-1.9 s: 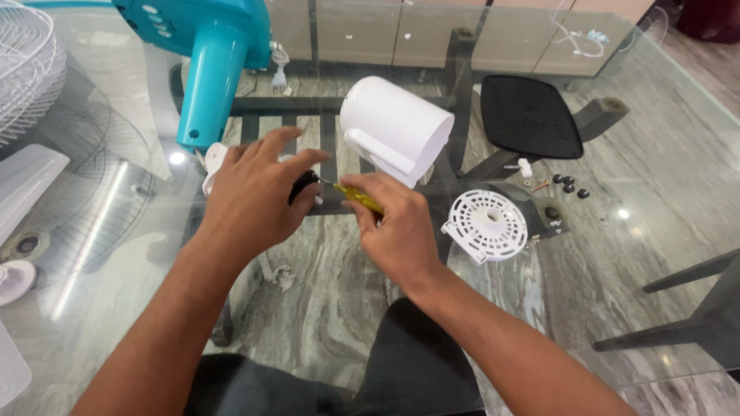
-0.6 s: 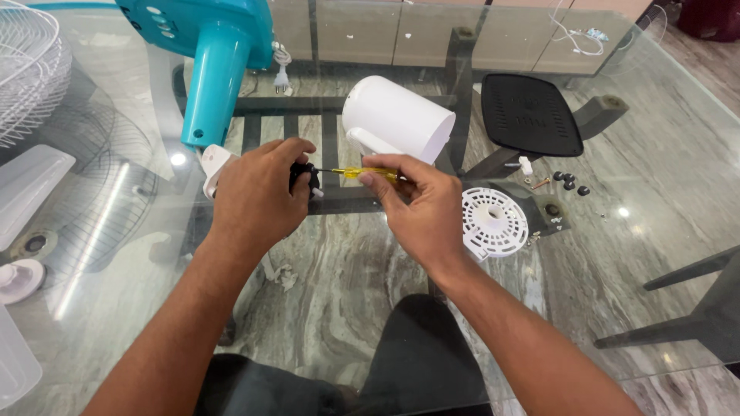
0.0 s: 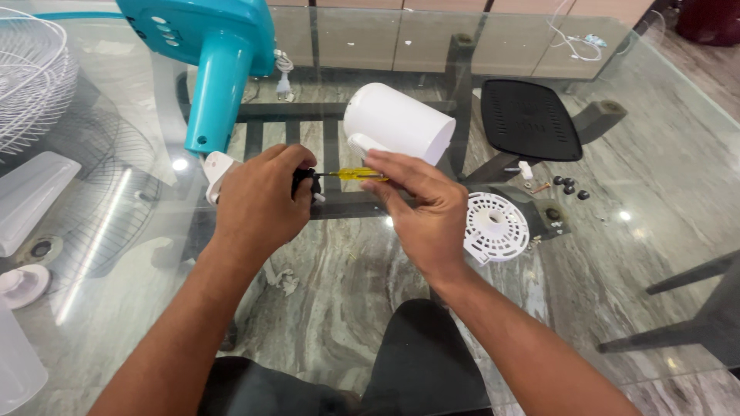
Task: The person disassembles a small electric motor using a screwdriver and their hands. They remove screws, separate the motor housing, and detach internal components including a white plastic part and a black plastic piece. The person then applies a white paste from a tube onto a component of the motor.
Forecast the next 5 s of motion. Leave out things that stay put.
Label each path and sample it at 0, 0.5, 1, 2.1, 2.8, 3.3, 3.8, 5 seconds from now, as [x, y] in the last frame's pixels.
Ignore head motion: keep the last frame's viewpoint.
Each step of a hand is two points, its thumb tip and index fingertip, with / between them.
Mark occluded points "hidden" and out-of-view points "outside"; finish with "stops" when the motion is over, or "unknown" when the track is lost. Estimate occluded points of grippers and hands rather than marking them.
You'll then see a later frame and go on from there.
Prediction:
yellow-handled screwdriver: [353, 174] [353, 175] [352, 176] [356, 172] [348, 189] [384, 167] [349, 186] [352, 200]
grey and black fan motor: [295, 193] [290, 194] [288, 194] [289, 194] [293, 191] [292, 196] [291, 208] [290, 201]
left hand: [306, 181]/[308, 165] [302, 184]/[304, 163] [300, 185]/[304, 165] [301, 185]/[305, 165] [310, 179]/[313, 166] [331, 163]/[337, 170] [292, 157]/[305, 154] [297, 187]/[307, 167]
right hand: [369, 184]/[367, 158] [373, 180]/[374, 167] [373, 184]/[368, 172] [379, 178]/[382, 150] [368, 184]/[369, 171] [412, 154]/[403, 150] [350, 196]/[348, 190] [355, 187]/[357, 220]

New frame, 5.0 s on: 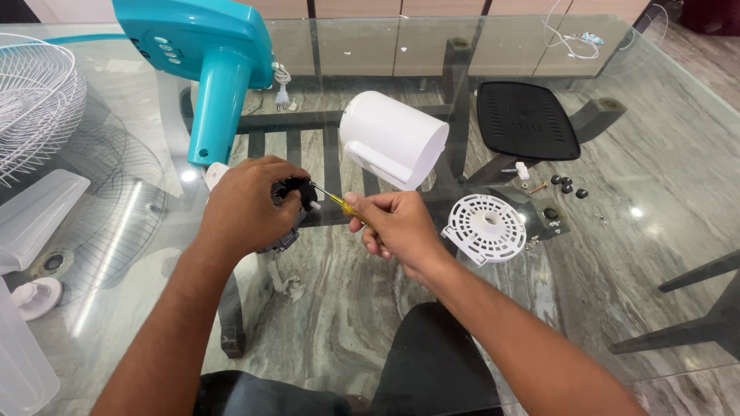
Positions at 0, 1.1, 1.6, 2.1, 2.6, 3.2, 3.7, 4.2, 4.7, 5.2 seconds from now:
yellow-handled screwdriver: [348, 208] [360, 202] [359, 204] [358, 205] [354, 200] [360, 194] [360, 184] [356, 179] [374, 194] [373, 195]
left hand: [294, 197]/[303, 178] [298, 198]/[308, 182] [299, 197]/[308, 182] [300, 198]/[309, 182] [299, 200]/[308, 184] [306, 184]/[311, 177] [272, 195]/[306, 162] [269, 172]/[304, 161] [307, 216]/[316, 194] [320, 202]/[310, 193]
right hand: [350, 196]/[354, 228] [342, 204]/[350, 196] [344, 198]/[349, 203] [338, 211]/[341, 195] [349, 206]/[343, 203] [353, 199]/[353, 187] [363, 189]/[363, 170] [364, 189]/[371, 163] [385, 171]/[386, 163] [357, 185]/[353, 181]

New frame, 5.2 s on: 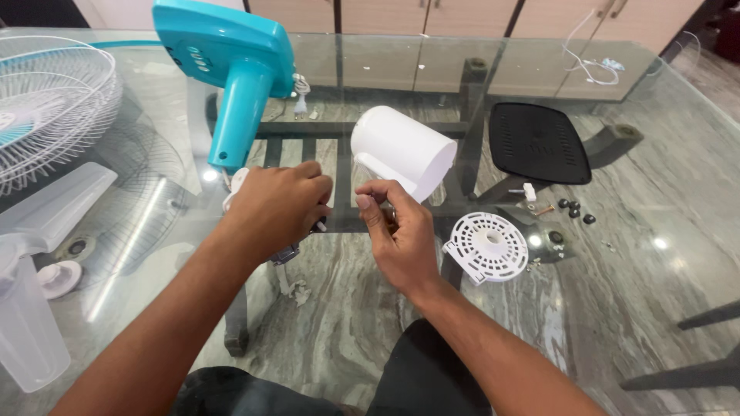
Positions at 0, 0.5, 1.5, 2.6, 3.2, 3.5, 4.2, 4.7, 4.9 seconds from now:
yellow-handled screwdriver: [375, 209] [375, 209] [415, 220] [476, 209] [519, 207] [512, 204] [354, 229] [345, 244] [344, 245]
round white slotted motor cover: [489, 246] [489, 246] [489, 246] [440, 247] [432, 251] stops
left hand: [325, 212]/[315, 203] [316, 211]/[311, 202] [329, 213]/[310, 187] [311, 226]/[298, 204] [310, 225]/[297, 205] [309, 224]/[296, 205] [286, 214]/[284, 198] stops
right hand: [359, 199]/[356, 194] [356, 202]/[358, 199] [395, 227]/[394, 222] [460, 231]/[465, 221] [512, 232]/[513, 223] [492, 231]/[505, 216] [340, 232]/[344, 227] [332, 239]/[335, 252] [331, 239]/[336, 253]

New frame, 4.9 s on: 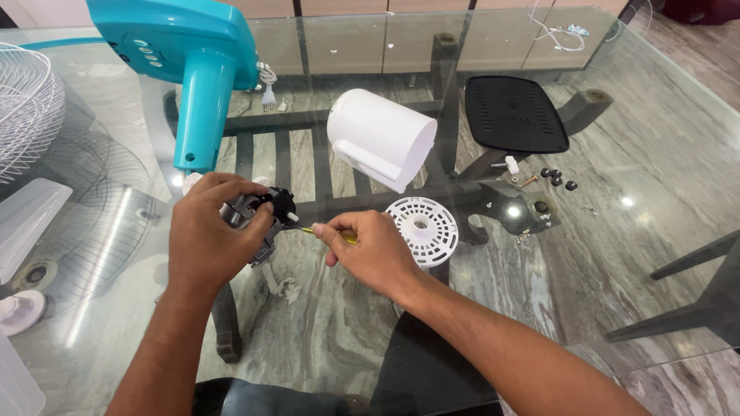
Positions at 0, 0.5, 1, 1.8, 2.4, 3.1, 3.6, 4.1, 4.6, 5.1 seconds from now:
yellow-handled screwdriver: [328, 235] [328, 236] [327, 236] [326, 237] [313, 237] [300, 231] [301, 233] [306, 237] [302, 231] [308, 233]
right hand: [315, 230]/[321, 243] [314, 233]/[320, 246] [317, 231]/[322, 248] [312, 237]/[320, 238] [303, 247]/[307, 231] [304, 245]/[303, 234] [311, 248]/[302, 241] [302, 250]/[300, 226] [304, 245]/[304, 233] [320, 244]/[306, 243]

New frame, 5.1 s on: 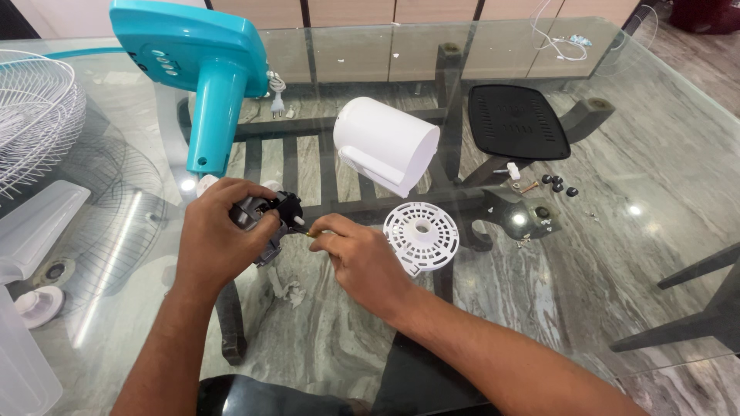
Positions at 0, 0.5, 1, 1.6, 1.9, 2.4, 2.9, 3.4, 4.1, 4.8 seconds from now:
yellow-handled screwdriver: [314, 235] [334, 235] [329, 240] [326, 241] [322, 245] [326, 241] [330, 242] [323, 240] [320, 244] [325, 240]
right hand: [326, 246]/[312, 244] [323, 241]/[331, 241] [320, 239]/[323, 244] [314, 245]/[310, 231] [313, 246]/[307, 232] [315, 243]/[310, 232] [309, 241]/[315, 225] [317, 245]/[311, 230] [323, 250]/[303, 238] [320, 248]/[314, 231]

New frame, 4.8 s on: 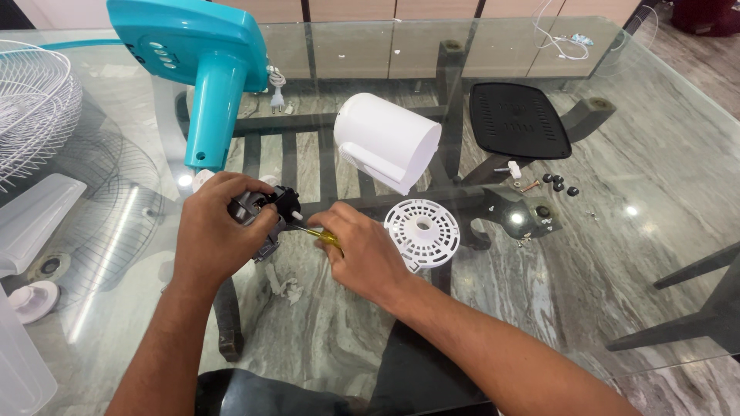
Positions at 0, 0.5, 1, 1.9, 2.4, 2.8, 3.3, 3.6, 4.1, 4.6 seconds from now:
yellow-handled screwdriver: [324, 236] [337, 220] [330, 226] [329, 229] [353, 223] [331, 241] [435, 155] [514, 148] [500, 183] [510, 170]
grey and black fan motor: [264, 217] [271, 218] [282, 224] [284, 221] [276, 218] stops
left hand: [270, 210]/[267, 189] [275, 207]/[271, 188] [291, 211]/[286, 192] [295, 209]/[286, 191] [285, 209]/[278, 191] stops
right hand: [319, 244]/[313, 227] [317, 227]/[322, 224] [310, 234]/[322, 246] [322, 239]/[328, 235] [343, 231]/[338, 220] [330, 255]/[331, 252] [409, 145]/[416, 142] [489, 157]/[500, 154] [497, 207]/[493, 197] [508, 191]/[499, 178]

